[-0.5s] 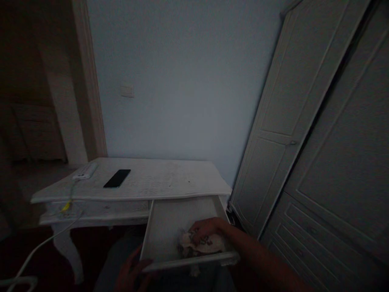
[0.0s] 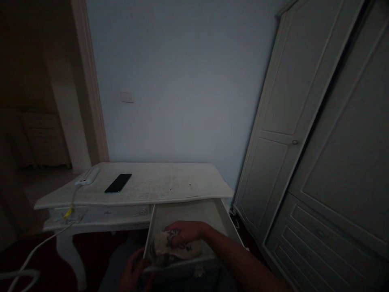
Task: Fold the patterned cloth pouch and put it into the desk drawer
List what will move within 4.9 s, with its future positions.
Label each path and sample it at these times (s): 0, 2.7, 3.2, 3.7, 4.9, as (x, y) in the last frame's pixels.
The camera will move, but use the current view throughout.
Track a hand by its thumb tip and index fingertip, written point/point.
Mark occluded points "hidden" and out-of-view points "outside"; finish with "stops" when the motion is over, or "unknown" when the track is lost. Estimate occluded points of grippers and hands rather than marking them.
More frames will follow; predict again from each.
beige patterned cloth pouch: (176, 245) hidden (233, 214) (236, 215) (142, 243)
left hand: (153, 269)/(152, 259) (186, 254)/(187, 233) (187, 254)/(187, 235) (187, 254)/(185, 238) unknown

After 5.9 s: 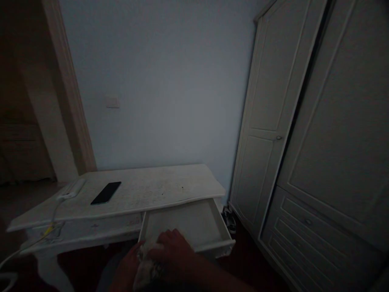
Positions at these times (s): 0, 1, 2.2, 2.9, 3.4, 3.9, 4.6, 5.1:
beige patterned cloth pouch: (152, 261) (157, 252) (171, 252) (147, 261) (212, 246) (163, 258) (165, 258) (215, 242)
left hand: (146, 261)/(152, 252) (143, 247)/(151, 237) (147, 262)/(154, 258) (149, 262)/(148, 230) (150, 260)/(158, 233) (148, 265)/(160, 243) (145, 266)/(157, 254) (151, 265)/(160, 252)
right hand: (153, 281)/(146, 255) (150, 271)/(143, 255) (175, 267)/(167, 240) (155, 279)/(147, 247) (213, 262)/(205, 234) (164, 276)/(162, 245) (164, 278)/(161, 254) (212, 259)/(205, 240)

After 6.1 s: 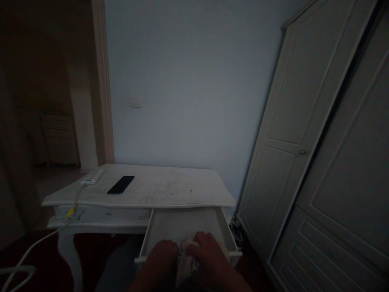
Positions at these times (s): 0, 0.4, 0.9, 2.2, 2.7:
beige patterned cloth pouch: (190, 260) (201, 240) (176, 242) hidden (200, 230)
white wooden desk drawer: (188, 237) (187, 245) stops
left hand: (174, 259)/(175, 258) (179, 283)/(176, 275) (178, 288)/(179, 277) (178, 284)/(183, 263) (167, 285)/(165, 272)
right hand: (191, 276)/(188, 252) (192, 244)/(192, 224) (176, 257)/(168, 242) unknown

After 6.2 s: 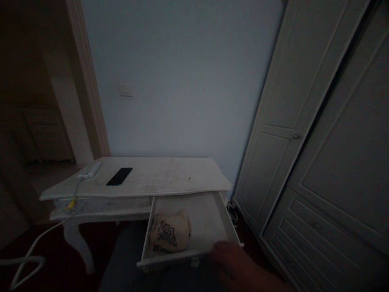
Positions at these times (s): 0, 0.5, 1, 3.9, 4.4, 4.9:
beige patterned cloth pouch: (170, 232) (165, 228) hidden (167, 237) (160, 240) (154, 241)
white wooden desk drawer: (190, 227) (190, 227) (189, 219) (189, 210) stops
right hand: (215, 271)/(209, 263) (167, 240)/(161, 222) unknown

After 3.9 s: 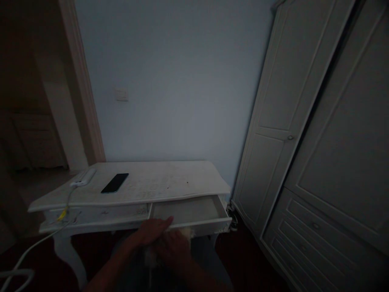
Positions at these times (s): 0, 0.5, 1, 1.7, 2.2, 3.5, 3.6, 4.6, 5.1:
beige patterned cloth pouch: (165, 245) (158, 249) (152, 250) (210, 226) (206, 234) (216, 223) (221, 228) (203, 238) (211, 231)
left hand: (172, 220)/(168, 229) (172, 218)/(168, 229) (173, 214)/(167, 232) (174, 227)/(170, 231) (171, 236)/(172, 227) (175, 232)/(169, 229) (176, 230)/(169, 228) (175, 234)/(170, 228) (175, 234)/(170, 228)
right hand: (155, 248)/(153, 243) (148, 257)/(148, 251) (142, 250)/(142, 245) (216, 236)/(211, 217) (210, 235)/(205, 225) (222, 233)/(217, 216) (227, 236)/(222, 220) (211, 243)/(203, 231) unknown

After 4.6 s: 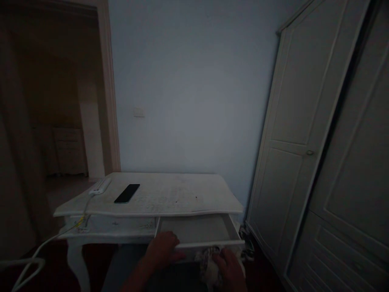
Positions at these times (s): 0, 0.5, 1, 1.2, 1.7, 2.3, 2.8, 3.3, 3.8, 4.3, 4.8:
beige patterned cloth pouch: (213, 265) (222, 257) (230, 249) (234, 263) (226, 243) (196, 246) (234, 246) (224, 248) (212, 249) (205, 248) (187, 250)
left hand: (183, 256)/(177, 248) (182, 256)/(177, 247) (181, 255)/(176, 248) (182, 255)/(176, 247) (181, 255)/(176, 247) (179, 255)/(176, 246) (165, 257)/(170, 245) (157, 260)/(160, 241) (157, 254)/(153, 245) (159, 254)/(153, 248) (158, 255)/(155, 248)

